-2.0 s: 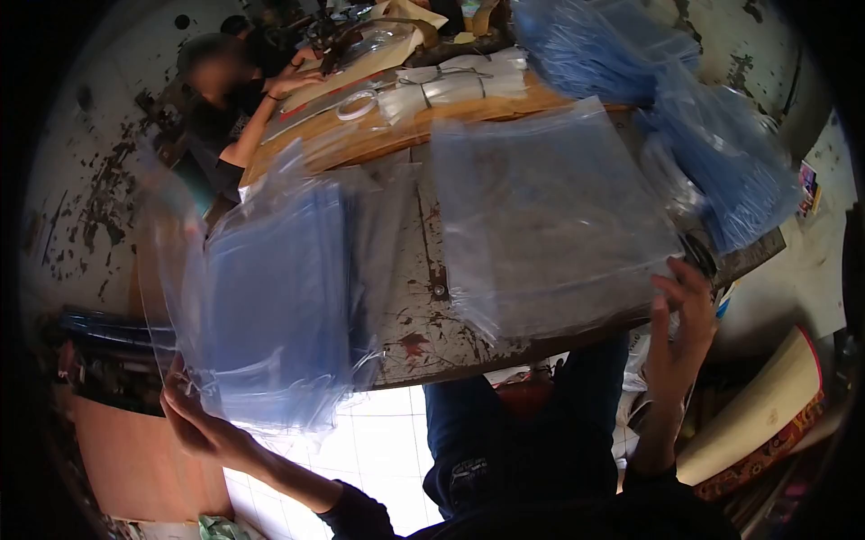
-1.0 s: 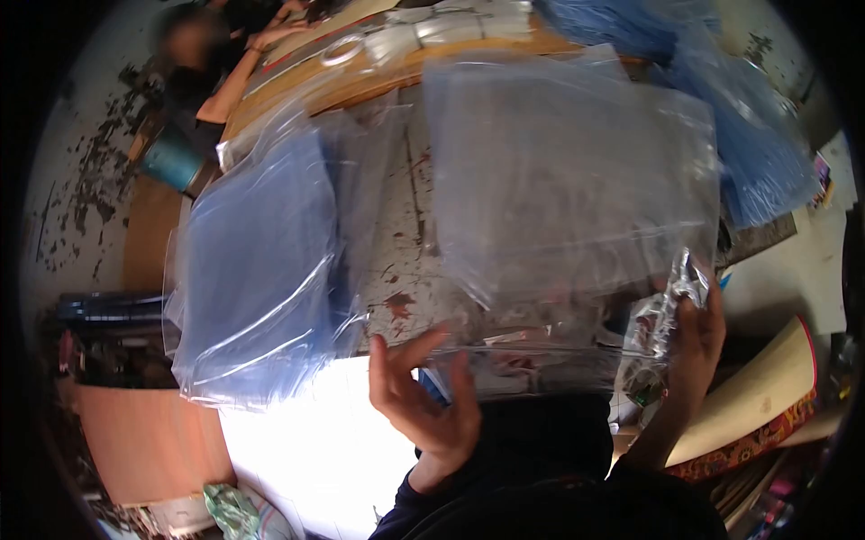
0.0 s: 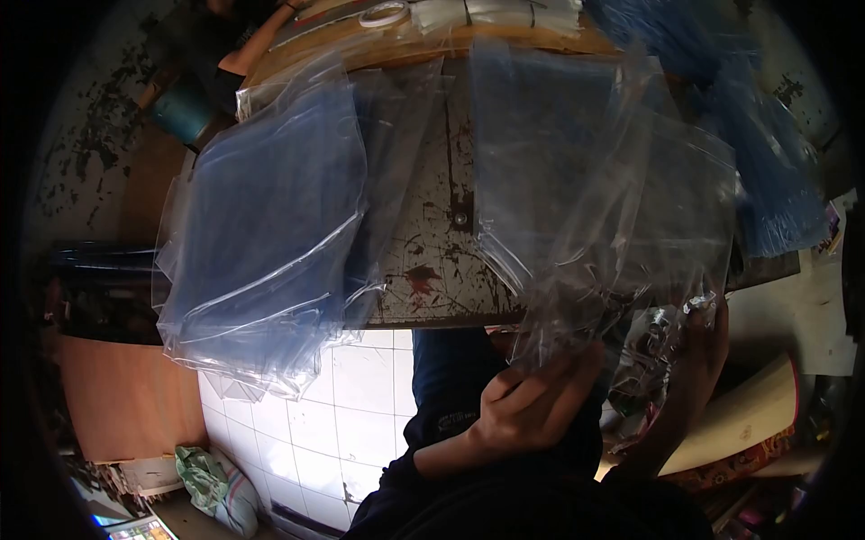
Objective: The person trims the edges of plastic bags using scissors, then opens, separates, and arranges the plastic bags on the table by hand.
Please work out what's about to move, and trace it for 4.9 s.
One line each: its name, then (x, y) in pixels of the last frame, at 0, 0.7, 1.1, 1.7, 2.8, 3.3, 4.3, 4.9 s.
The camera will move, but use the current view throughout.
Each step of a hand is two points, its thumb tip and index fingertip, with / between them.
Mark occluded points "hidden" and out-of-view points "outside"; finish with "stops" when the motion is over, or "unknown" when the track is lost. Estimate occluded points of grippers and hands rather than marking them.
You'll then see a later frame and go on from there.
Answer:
clear plastic bag: (635, 243) (646, 253) (644, 237) (268, 369) (525, 188) (517, 192) (508, 198) (504, 231)
large black-handled scissors: (725, 232) (725, 232) (725, 232) (725, 232) (725, 232) (725, 232) (743, 337) (666, 386)
left hand: (576, 371)/(591, 352) (570, 382)/(578, 363) (556, 400)/(580, 383) (507, 408)/(306, 323) (604, 320)/(617, 277) (600, 321)/(617, 284) (641, 317)/(647, 295) (647, 301)/(635, 297)
right hand: (695, 314)/(709, 285) (681, 320)/(710, 297) (587, 345)/(602, 319) outside (645, 297)/(640, 284) (721, 258)/(731, 233) (718, 375)/(721, 327) (637, 433)/(661, 405)

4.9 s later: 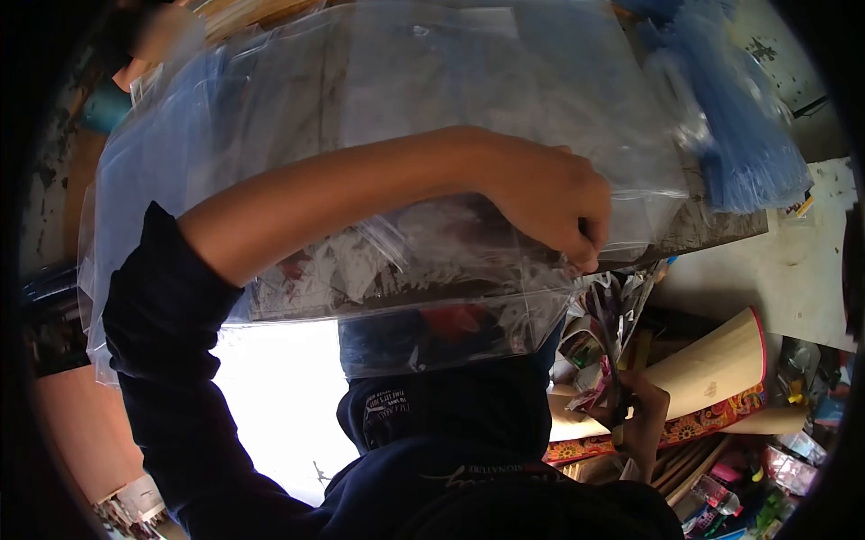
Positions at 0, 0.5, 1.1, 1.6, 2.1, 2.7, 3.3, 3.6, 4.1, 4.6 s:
large black-handled scissors: (615, 362) (612, 364) (611, 370) (612, 369) (613, 369) (606, 373) (607, 374) (608, 380) (605, 376) (597, 383)
left hand: (584, 269)/(568, 262) (585, 265)/(568, 260) (584, 265)/(566, 261) (583, 265)/(569, 260) (584, 265)/(567, 261) (584, 256)/(572, 255) (588, 253)/(574, 256) (578, 255)/(568, 254) (583, 247)/(585, 249) (584, 245)/(587, 248)
right hand: (583, 415)/(610, 381) (582, 416)/(612, 380) (585, 426)/(599, 391) (585, 429)/(604, 391) (583, 428)/(605, 387) (577, 429)/(592, 394) (574, 428)/(591, 399) (583, 441)/(591, 410) (575, 430)/(587, 400) (561, 426)/(578, 403)

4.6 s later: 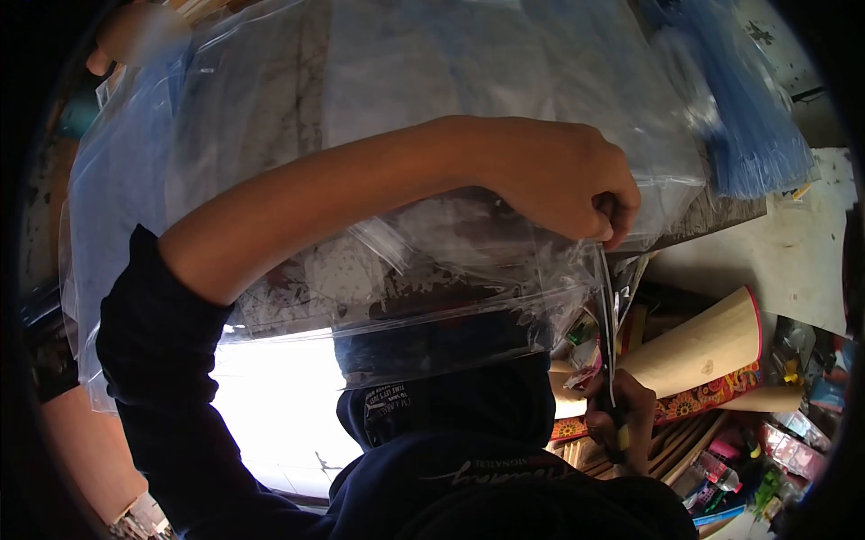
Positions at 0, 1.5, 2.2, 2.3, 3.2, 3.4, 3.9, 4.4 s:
clear plastic bag: (376, 189) (372, 168) (386, 157) (388, 154) (385, 152) (382, 153) (385, 149) (393, 146)
large black-handled scissors: (610, 375) (612, 363) (606, 366) (606, 365) (608, 357) (606, 357) (605, 355) (722, 243)
left hand: (601, 236)/(603, 238) (585, 217)/(601, 235) (587, 215)/(602, 233) (583, 216)/(602, 233) (586, 209)/(603, 225) (586, 208)/(602, 224) (588, 210)/(601, 221) (592, 153)/(609, 136)
right hand: (574, 420)/(589, 394) (581, 418)/(594, 388) (572, 418)/(589, 390) (574, 420)/(586, 392) (576, 409)/(593, 379) (572, 408)/(588, 382) (569, 409)/(588, 380) (701, 275)/(720, 242)

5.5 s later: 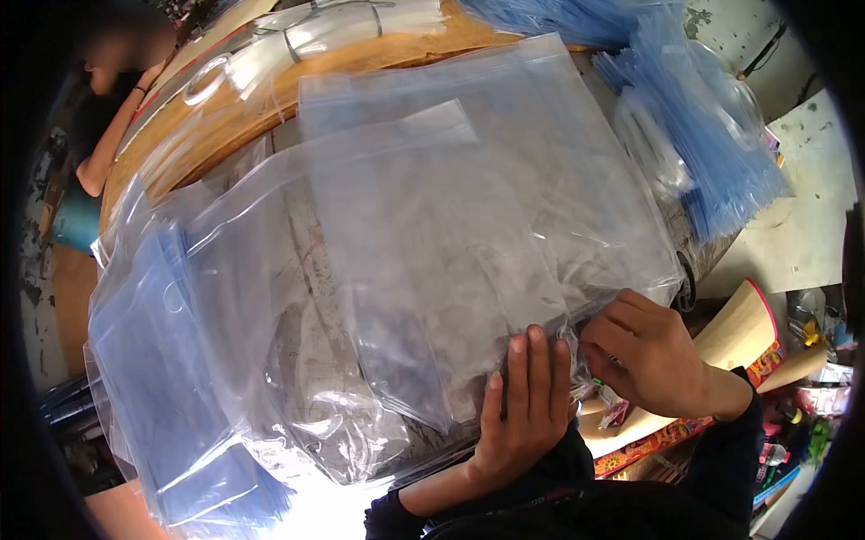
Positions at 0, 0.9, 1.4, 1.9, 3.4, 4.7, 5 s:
clear plastic bag: (385, 297) (393, 269) (386, 287) (378, 308) (372, 302) (422, 341) (459, 350)
right hand: (595, 357)/(596, 343) outside unknown

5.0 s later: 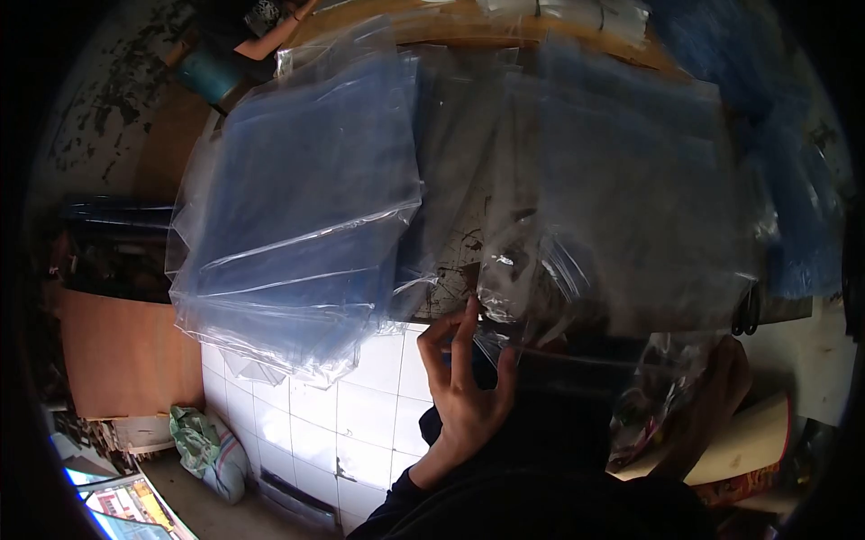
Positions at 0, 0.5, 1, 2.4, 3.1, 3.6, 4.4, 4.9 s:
clear plastic bag: (608, 243) (619, 253) (635, 277) (606, 171) (624, 197) (577, 178) (573, 188) (574, 188)
left hand: (497, 350)/(468, 304) (539, 363)/(450, 315) (529, 380)/(555, 345) (520, 402)/(547, 366) (663, 258)/(667, 255) (641, 337)/(662, 314) (639, 322)/(665, 311) (627, 322)/(668, 307)
right hand: (728, 340)/(715, 360) (738, 333)/(758, 326) (530, 442)/(599, 369) (585, 425)/(597, 338) (682, 296)/(676, 292) (678, 303)/(669, 288) (677, 317)/(675, 315) (773, 312)/(780, 296)

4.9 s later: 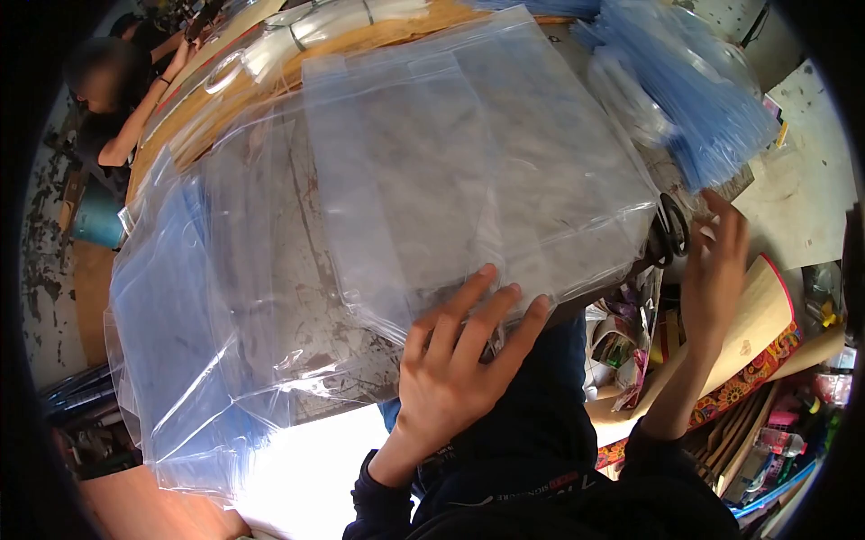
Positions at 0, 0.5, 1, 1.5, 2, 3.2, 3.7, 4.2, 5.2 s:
large black-handled scissors: (657, 202) (657, 207) (647, 332) (605, 354) (613, 365) (606, 375) stops
left hand: (502, 338)/(538, 307) (527, 316)/(536, 287) (532, 272)/(539, 266) (534, 270)/(536, 260) (532, 270)/(540, 259) (537, 261)/(541, 259) (535, 261)/(540, 255) stops
right hand: (699, 225)/(701, 201) (672, 242)/(684, 201) (631, 392)/(640, 326) (591, 387)/(612, 363) (612, 381)/(627, 358) (582, 418)/(599, 382) (585, 419)/(601, 386) (582, 420)/(599, 390) (592, 431)/(605, 397)

